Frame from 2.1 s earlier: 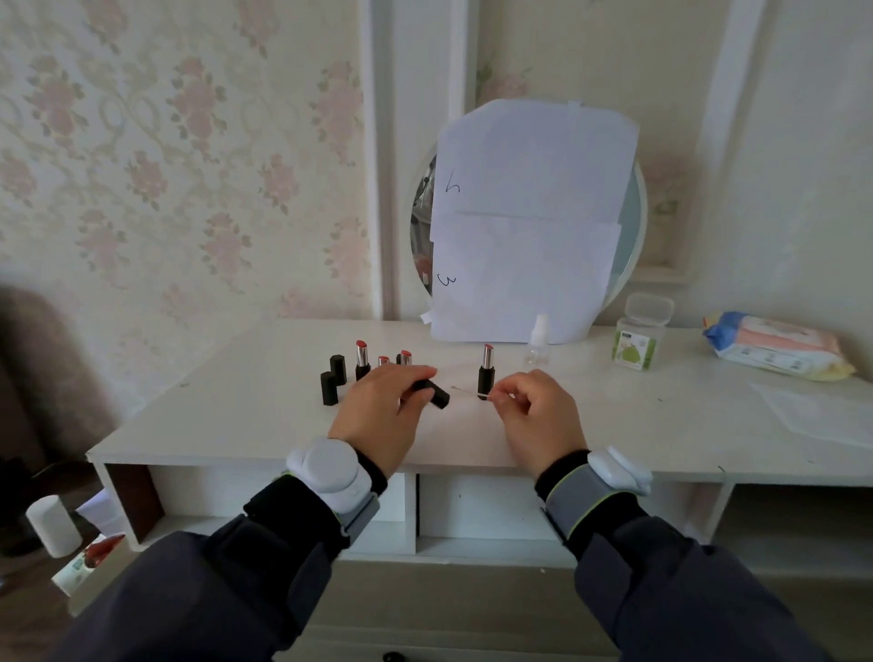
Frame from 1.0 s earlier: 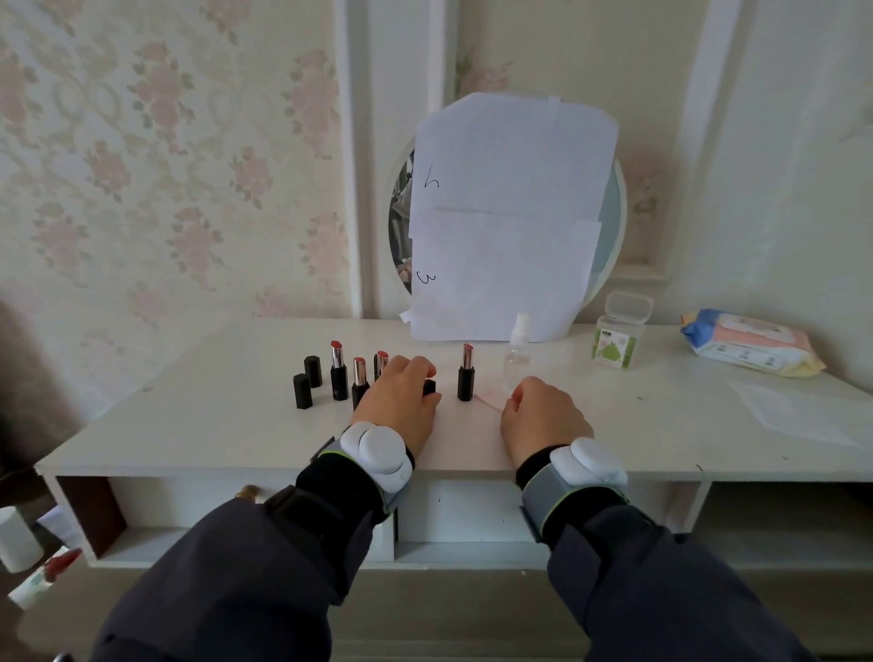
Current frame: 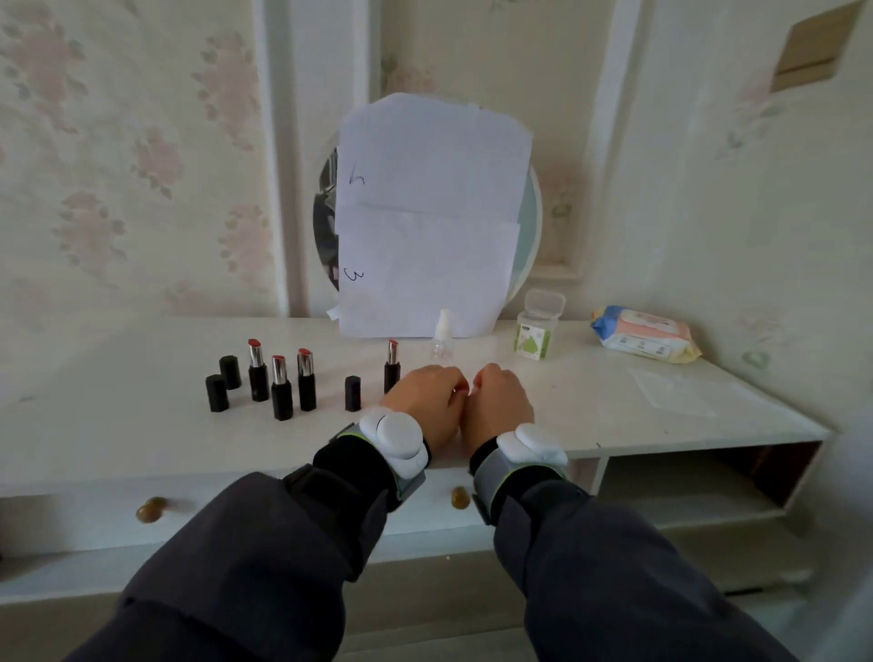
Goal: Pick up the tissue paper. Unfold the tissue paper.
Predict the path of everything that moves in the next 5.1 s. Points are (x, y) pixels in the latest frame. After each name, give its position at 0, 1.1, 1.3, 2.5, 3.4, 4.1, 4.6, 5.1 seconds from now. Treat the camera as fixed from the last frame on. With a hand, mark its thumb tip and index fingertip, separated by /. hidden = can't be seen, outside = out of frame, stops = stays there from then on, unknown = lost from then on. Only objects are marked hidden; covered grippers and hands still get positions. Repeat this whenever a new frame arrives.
thin cotton swab: hidden hidden hidden (463, 371) (419, 397) stops
white tissue paper: (678, 392) (665, 403) (633, 404) (527, 331) (443, 332) (429, 341) (411, 340) (401, 345)
left hand: (460, 383)/(462, 384) (477, 373)/(483, 379) (479, 373)/(484, 381) (482, 363)/(484, 357) (421, 313)/(442, 315) (425, 310)/(423, 317) (417, 288)/(417, 292) (418, 305)/(419, 305)
right hand: (485, 386)/(480, 384) (571, 384)/(620, 387) (555, 391)/(567, 391) (536, 359)/(549, 330) (464, 336)/(478, 318) (439, 325)/(460, 300) (443, 304)/(445, 313) (436, 292)/(435, 292)

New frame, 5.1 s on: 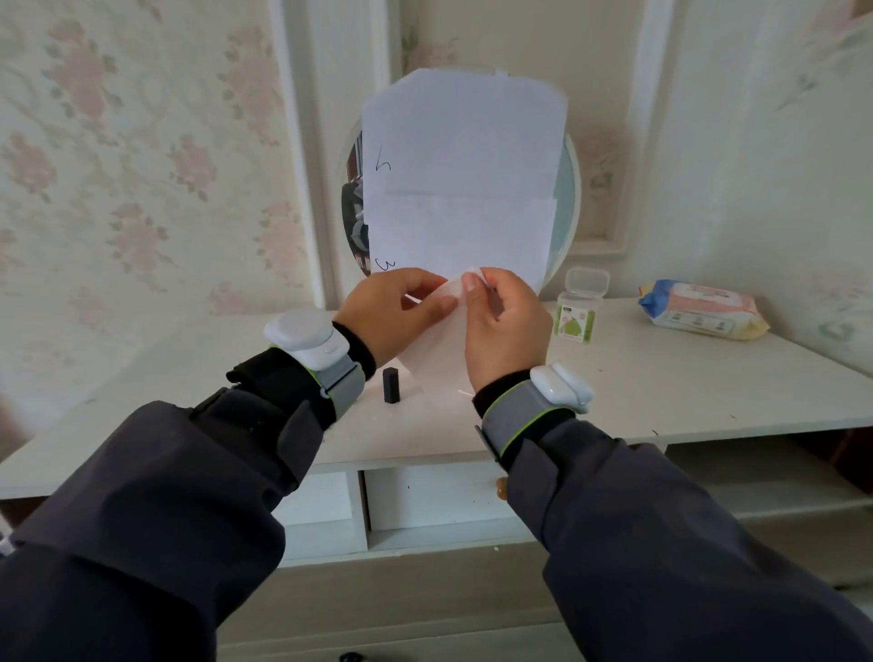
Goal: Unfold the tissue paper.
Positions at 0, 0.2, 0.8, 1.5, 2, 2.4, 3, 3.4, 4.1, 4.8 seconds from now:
white tissue paper: (439, 336) (437, 334) (437, 331) (435, 334) (428, 323) (428, 314) (430, 311) (421, 307) (402, 302) (405, 301)
left hand: (454, 292)/(455, 291) (441, 296)/(443, 304) (428, 276)/(438, 278) (432, 289)/(428, 290) (415, 271)/(417, 276) (392, 262)/(376, 282) (402, 274)/(400, 274) (388, 254)/(389, 245) (370, 240)/(370, 246) (306, 345)/(293, 324)
right hand: (472, 276)/(471, 277) (477, 275)/(473, 265) (460, 271)/(463, 278) (469, 278)/(467, 284) (469, 271)/(469, 278) (473, 266)/(475, 267) (475, 264)/(478, 265) (476, 265)/(483, 269) (431, 273)/(445, 291) (448, 274)/(460, 311)

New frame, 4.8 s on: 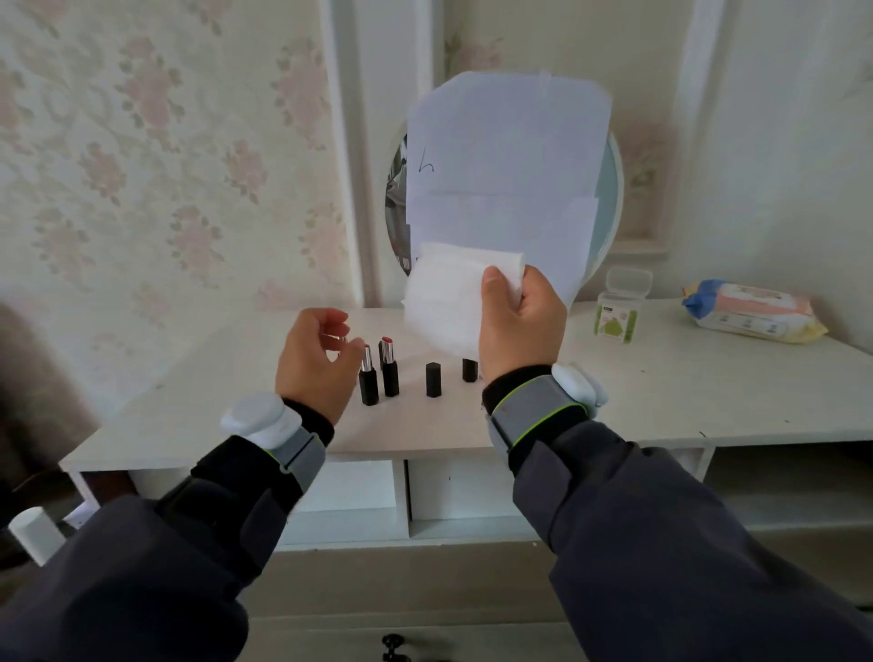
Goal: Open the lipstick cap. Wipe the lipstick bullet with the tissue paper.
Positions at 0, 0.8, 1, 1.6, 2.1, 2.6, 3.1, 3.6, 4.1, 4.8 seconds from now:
white tissue paper: (453, 298) (452, 304) (455, 304) (463, 301) (464, 318) (443, 294) (454, 292) (453, 298) stops
red lipstick in black tube: (367, 377) (368, 376) (359, 359) (411, 283) (451, 282) (466, 273) (452, 312) (449, 322) (452, 325) (448, 330)
left hand: (356, 339)/(344, 318) (381, 373)/(364, 374) (372, 357)/(362, 365) (422, 289)/(408, 272) (456, 298)/(445, 285) (460, 319)/(460, 291) (462, 319)/(456, 299) (457, 324)/(448, 303) (467, 324)/(459, 300) (462, 328)/(455, 308)
right hand: (495, 271)/(507, 307) (496, 277)/(507, 316) (500, 277)/(510, 316) (506, 272)/(505, 291) (498, 269)/(463, 294) (452, 286)/(442, 288) (465, 283)/(453, 311) (461, 286)/(458, 289) (470, 287)/(463, 291) (463, 290)/(458, 292)

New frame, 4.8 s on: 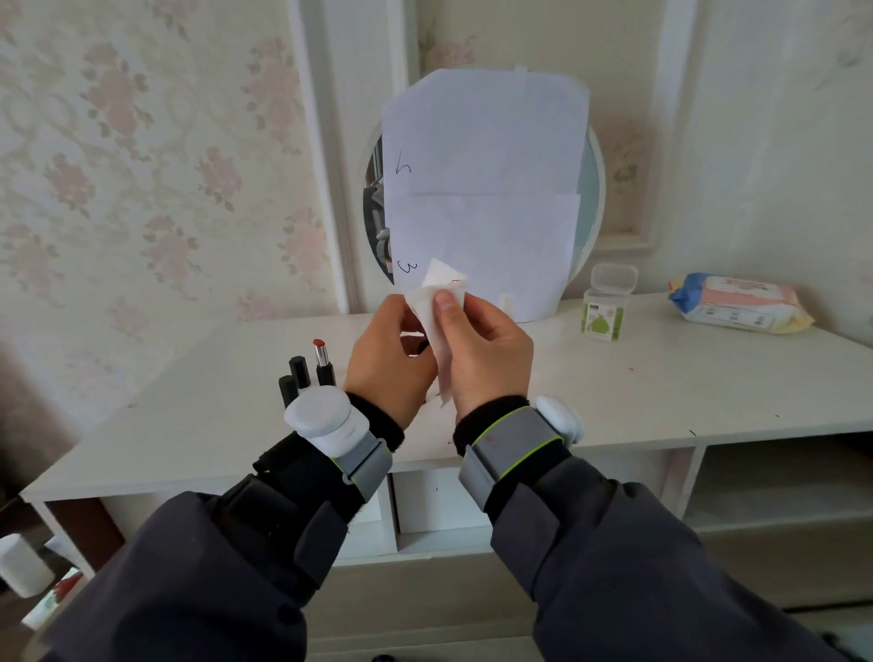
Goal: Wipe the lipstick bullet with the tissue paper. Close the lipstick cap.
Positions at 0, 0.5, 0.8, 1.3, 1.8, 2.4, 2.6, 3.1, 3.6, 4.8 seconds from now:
white tissue paper: (431, 310) (423, 328) (423, 325) (430, 341) (433, 351) (427, 356) (429, 356) (420, 362) (457, 349) (455, 354)
red lipstick in black tube: (421, 338) (434, 305) (438, 304) (451, 298) (448, 301) (448, 303) (442, 304) (427, 305) (408, 329) (350, 391)
left hand: (442, 334)/(434, 313) (436, 331)/(429, 314) (439, 330)/(433, 314) (444, 335)/(435, 314) (440, 341)/(441, 323) (437, 343)/(437, 321) (443, 351)/(440, 328) (422, 345)/(424, 320) (407, 341)/(410, 317) (359, 388)/(351, 379)
right hand: (441, 294)/(435, 297) (430, 306)/(421, 311) (433, 306)/(424, 302) (441, 308)/(437, 308) (446, 310)/(441, 313) (439, 310)/(428, 322) (442, 310)/(431, 322) (431, 319)/(424, 335) (489, 306)/(474, 327) (489, 321)/(475, 335)

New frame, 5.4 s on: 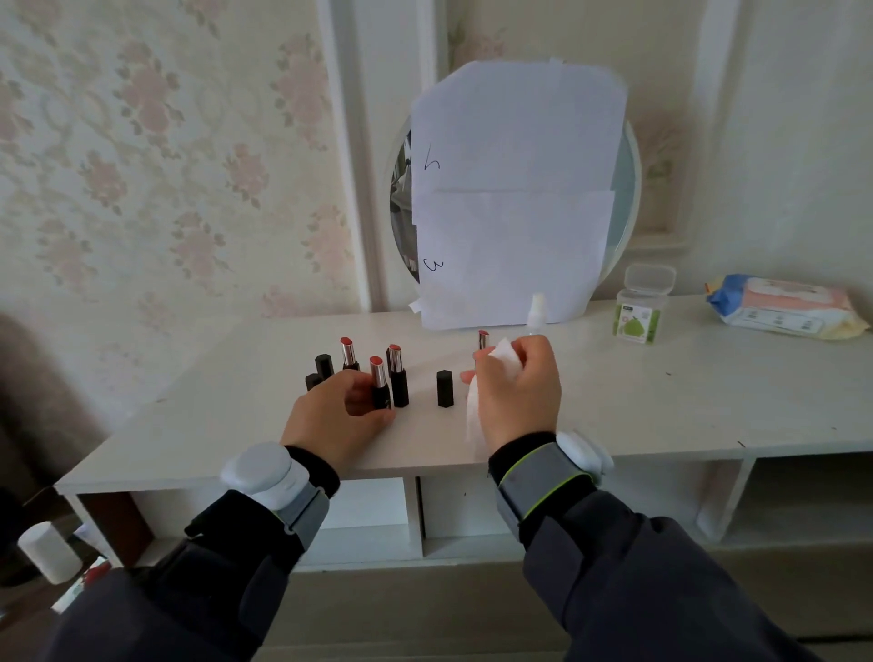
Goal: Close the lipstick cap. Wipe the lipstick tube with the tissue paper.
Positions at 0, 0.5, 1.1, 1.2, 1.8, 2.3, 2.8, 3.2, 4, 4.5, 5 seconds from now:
black lipstick cap: (445, 388) (445, 388) (441, 382) (441, 381) (428, 362) (442, 356) (407, 361) (419, 370) (415, 347) (432, 358) (419, 349)
white tissue paper: (488, 379) (463, 378) (456, 383) (456, 383) (459, 376) (466, 434) (481, 375) (477, 377) (455, 379) (462, 403) (458, 397)
left hand: (393, 411)/(384, 385) (390, 415)/(379, 385) (381, 393)/(365, 371) (364, 378)/(354, 367) (418, 378)/(418, 347) (437, 368)/(445, 323) (423, 361)/(421, 351) (458, 353)/(459, 368) (447, 330)/(455, 336) (462, 347)/(465, 351) (450, 335)/(443, 361)
right hand: (484, 356)/(495, 359) (448, 368)/(463, 346) (440, 377)/(447, 371) (440, 377)/(447, 374) (426, 359)/(426, 353) (454, 338)/(435, 345) (488, 340)/(482, 350) (486, 329)/(472, 336) (466, 350)/(450, 334) (487, 355)/(464, 333) (478, 349)/(469, 363)

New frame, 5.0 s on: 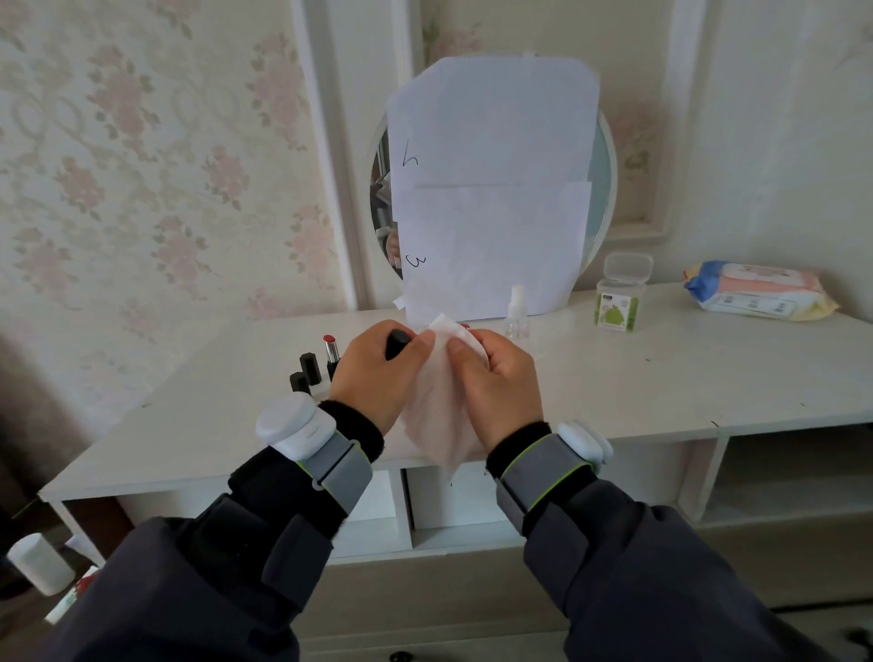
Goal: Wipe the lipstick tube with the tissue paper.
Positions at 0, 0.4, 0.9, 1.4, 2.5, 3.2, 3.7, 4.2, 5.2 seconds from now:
black lipstick cap: (397, 343) (407, 356) (399, 348) (405, 348) (385, 340) (391, 342) (384, 343) (383, 348) (389, 367)
white tissue paper: (439, 389) (450, 373) (444, 391) (437, 397) (440, 351) (438, 354) (438, 349) (443, 360) (447, 370)
left hand: (428, 328)/(423, 354) (439, 347)/(443, 352) (430, 337)/(438, 340) (437, 335)/(447, 345) (418, 328)/(416, 329) (419, 329)/(423, 331) (416, 333)/(416, 333) (414, 338)/(414, 339) (421, 356)/(424, 355)
right hand: (457, 341)/(449, 355) (479, 332)/(472, 347) (466, 336)/(469, 337) (451, 340)/(438, 349) (436, 342)/(418, 342) (446, 336)/(440, 340) (432, 342)/(426, 338) (426, 354)/(425, 345) (431, 364)/(428, 348)

